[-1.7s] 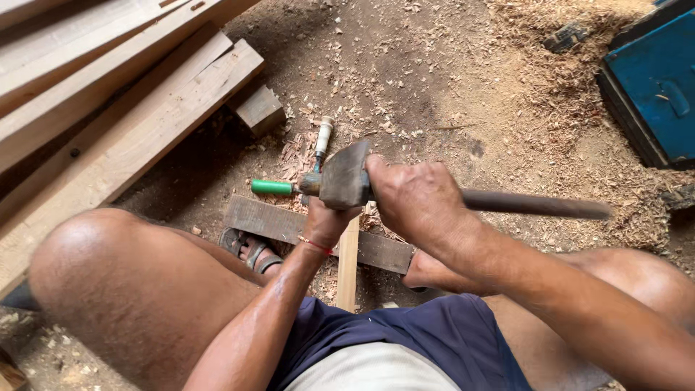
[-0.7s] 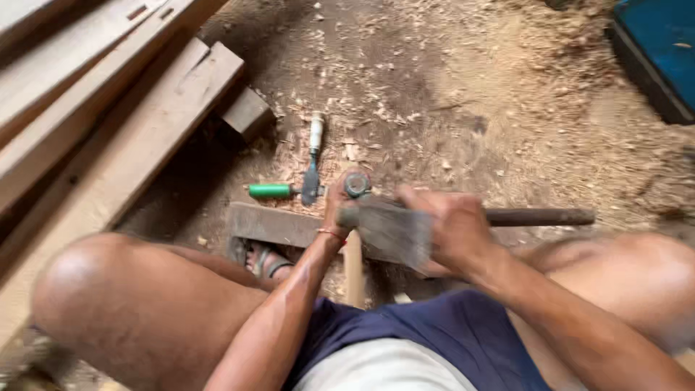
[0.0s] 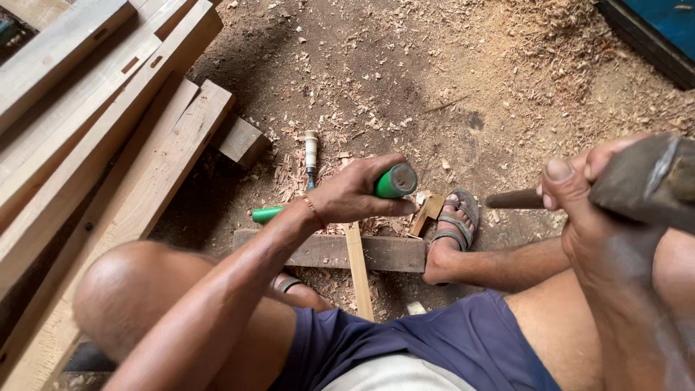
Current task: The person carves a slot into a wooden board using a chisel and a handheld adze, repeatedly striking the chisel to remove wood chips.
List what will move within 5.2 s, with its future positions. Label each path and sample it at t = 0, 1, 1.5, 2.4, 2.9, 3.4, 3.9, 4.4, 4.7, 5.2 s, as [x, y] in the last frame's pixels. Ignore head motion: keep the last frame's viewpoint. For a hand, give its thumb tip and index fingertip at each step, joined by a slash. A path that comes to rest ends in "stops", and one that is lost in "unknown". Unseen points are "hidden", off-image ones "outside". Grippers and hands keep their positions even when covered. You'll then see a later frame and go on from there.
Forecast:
steel adze with wooden handle: [646, 182] [648, 176] [608, 179] [471, 199] [564, 205] [578, 197] [566, 192] [565, 187] [563, 184] [552, 183]
green-handled chisel: [393, 184] [428, 196] [427, 194] [401, 200] [405, 174] [426, 193] [432, 192] [433, 187] stops
left hand: [412, 213]/[410, 182] [432, 220]/[440, 188] [428, 219]/[436, 192] [406, 223]/[418, 199] [425, 202]/[427, 171] [431, 217]/[443, 184] [435, 214]/[443, 189] [437, 211]/[446, 190] [434, 211]/[443, 188] [430, 209]/[444, 180]
right hand: [557, 166]/[593, 171] [567, 166]/[604, 176] [519, 173]/[539, 182] [447, 203]/[451, 191] [469, 177]/[491, 178] [476, 180]/[490, 189] [468, 183]/[486, 185] [472, 186]/[486, 180] stops

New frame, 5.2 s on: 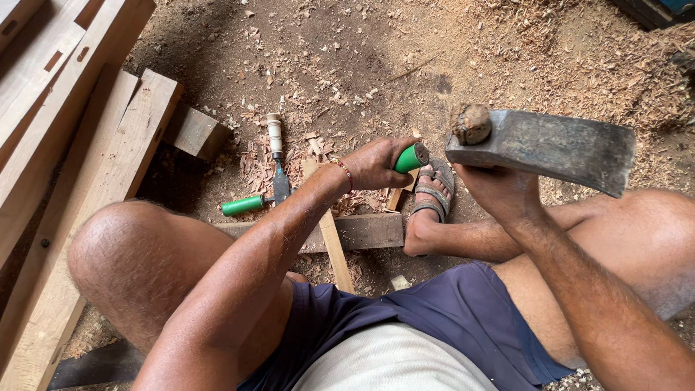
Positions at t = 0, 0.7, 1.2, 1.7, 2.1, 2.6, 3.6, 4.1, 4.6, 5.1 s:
steel adze with wooden handle: [532, 147] [501, 164] [416, 194] [419, 211] [420, 210] [386, 192] [449, 121] [440, 120] [435, 119] [432, 138]
green-handled chisel: [408, 160] [395, 172] [369, 177] [343, 182] [342, 181] [326, 172] [298, 158] stops
white-handled chisel: [277, 156] [277, 156] [277, 156] [277, 156] [277, 156] [277, 156] [290, 155] [269, 118] [333, 164] [337, 137]
left hand: [411, 183]/[424, 152] [400, 195]/[413, 158] [370, 218]/[383, 173] [360, 213]/[368, 191] [362, 209]/[365, 184] [352, 206]/[350, 171] [298, 154]/[278, 151] [281, 121]/[268, 110] [361, 180]/[354, 163] [369, 148]/[352, 134]
right hand: [454, 158]/[465, 152] [434, 170]/[439, 152] [396, 207]/[403, 183] [376, 249]/[380, 191] [371, 197]/[379, 168] [367, 184]/[376, 172] [399, 128]/[401, 129] [392, 129]/[395, 128] [385, 132]/[390, 132] [384, 151]/[388, 149]

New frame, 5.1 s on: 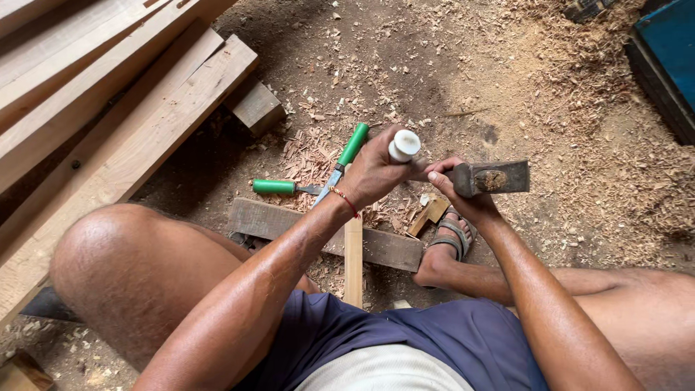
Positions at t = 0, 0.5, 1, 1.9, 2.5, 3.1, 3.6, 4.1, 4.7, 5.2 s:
steel adze with wooden handle: [480, 179] [484, 176] [482, 179] [477, 176] [475, 174] [462, 170] [462, 165] [465, 165] [479, 174] [475, 174]
white-handled chisel: [402, 149] [406, 164] [409, 184] [405, 195] [406, 196] [413, 189] [396, 172] [398, 155] [403, 195] [401, 195]
left hand: [428, 168]/[415, 151] [403, 185]/[416, 155] [403, 208]/[428, 184] [395, 217]/[415, 204] [395, 218]/[419, 204] [412, 204]/[428, 185] [395, 183]/[399, 166] [408, 174]/[412, 157] [402, 214]/[429, 189] [401, 214]/[426, 192]
right hand: [431, 177]/[434, 176] [433, 175]/[435, 174] [432, 177]/[434, 176] [429, 177]/[431, 174] [429, 176]/[431, 173] [419, 173]/[419, 172] [417, 168]/[419, 170] [419, 171]/[421, 168] [429, 176]/[431, 172] [425, 177]/[426, 172]

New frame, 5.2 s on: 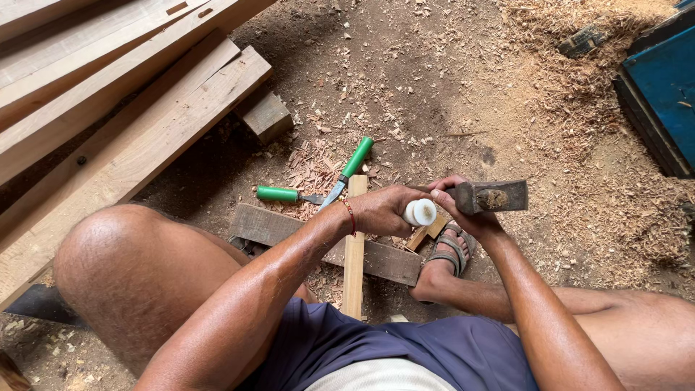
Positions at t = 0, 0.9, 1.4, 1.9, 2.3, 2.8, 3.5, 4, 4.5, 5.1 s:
steel adze with wooden handle: [482, 198] [480, 199] [522, 176] [499, 222] [467, 214] [478, 214] [479, 217] [457, 213] [488, 232] [455, 217]
white-handled chisel: [418, 213] [416, 211] [409, 211] [403, 210] [399, 214] [397, 213] [399, 213] [399, 223] hidden hidden
left hand: [409, 232]/[436, 211] [408, 232]/[430, 216] [400, 232]/[425, 214] [397, 230]/[418, 217] [406, 232]/[416, 217] [409, 233]/[415, 222] [410, 231]/[415, 220] [414, 234]/[423, 219] [406, 232]/[408, 221] [410, 226]/[421, 209]
right hand: [433, 196]/[434, 192] [432, 198]/[433, 193] [448, 181]/[459, 181] [449, 218]/[459, 201] [445, 224]/[448, 211] [454, 219]/[453, 208] [452, 222]/[454, 211] [451, 221]/[449, 213] [454, 218]/[450, 210] [438, 216]/[443, 189]

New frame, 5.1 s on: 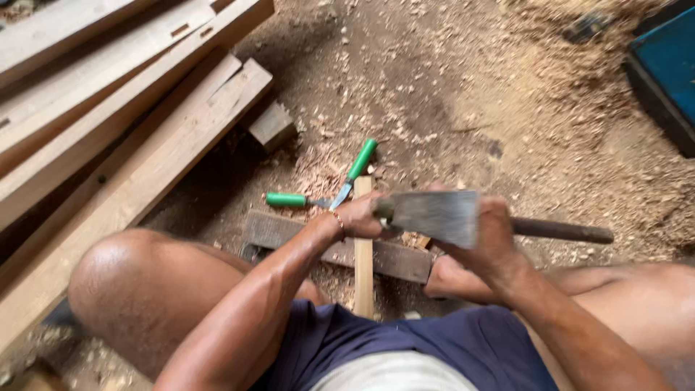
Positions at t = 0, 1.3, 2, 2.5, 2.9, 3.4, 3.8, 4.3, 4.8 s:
steel adze with wooden handle: [437, 217] [558, 219] [554, 208] [539, 202] [452, 210] [435, 236] [402, 221] [421, 221] [539, 216]
white-handled chisel: hidden [385, 175] [393, 192] [389, 200] [376, 216] hidden hidden hidden [380, 241]
left hand: [400, 225]/[410, 207] [417, 199]/[401, 185] [414, 218]/[408, 202] [406, 224]/[399, 210] [402, 233]/[410, 208] [393, 237]/[407, 216] [388, 236]/[394, 222] [386, 225]/[393, 216] [391, 256]/[391, 240]
right hand: [419, 218]/[423, 190] [444, 224]/[471, 193] [452, 224]/[472, 198] [442, 220]/[461, 206] [415, 211]/[420, 181] [406, 236]/[423, 209] [394, 218]/[405, 201] [396, 214]/[408, 199] [448, 175]/[475, 161]

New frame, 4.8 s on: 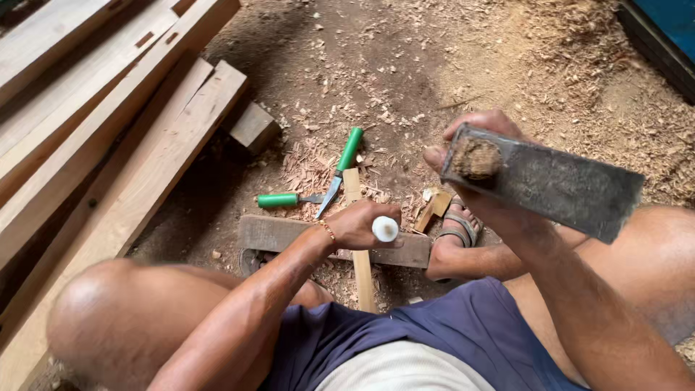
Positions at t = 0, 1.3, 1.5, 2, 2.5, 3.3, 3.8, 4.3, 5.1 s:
steel adze with wooden handle: [532, 182] [520, 167] [509, 184] [444, 210] [401, 213] [505, 165] [429, 204] [454, 202] [415, 219]
white-handled chisel: [383, 229] [386, 201] [381, 202] [366, 199] [354, 197] [376, 199] [373, 215] [376, 209] hidden
left hand: [396, 242]/[394, 227] [407, 224]/[399, 207] [402, 222]/[395, 207] [394, 222]/[401, 203] [369, 225]/[385, 194] [402, 218]/[390, 205] [392, 226]/[399, 206] [394, 225]/[400, 211] [377, 229]/[403, 199]
right hand: [431, 154]/[456, 135] [423, 185]/[438, 167] [424, 199]/[440, 166] [416, 208]/[413, 186] [391, 223]/[391, 204] [433, 198]/[443, 183] [408, 207]/[411, 189] [412, 207]/[417, 186] [396, 218]/[401, 188]

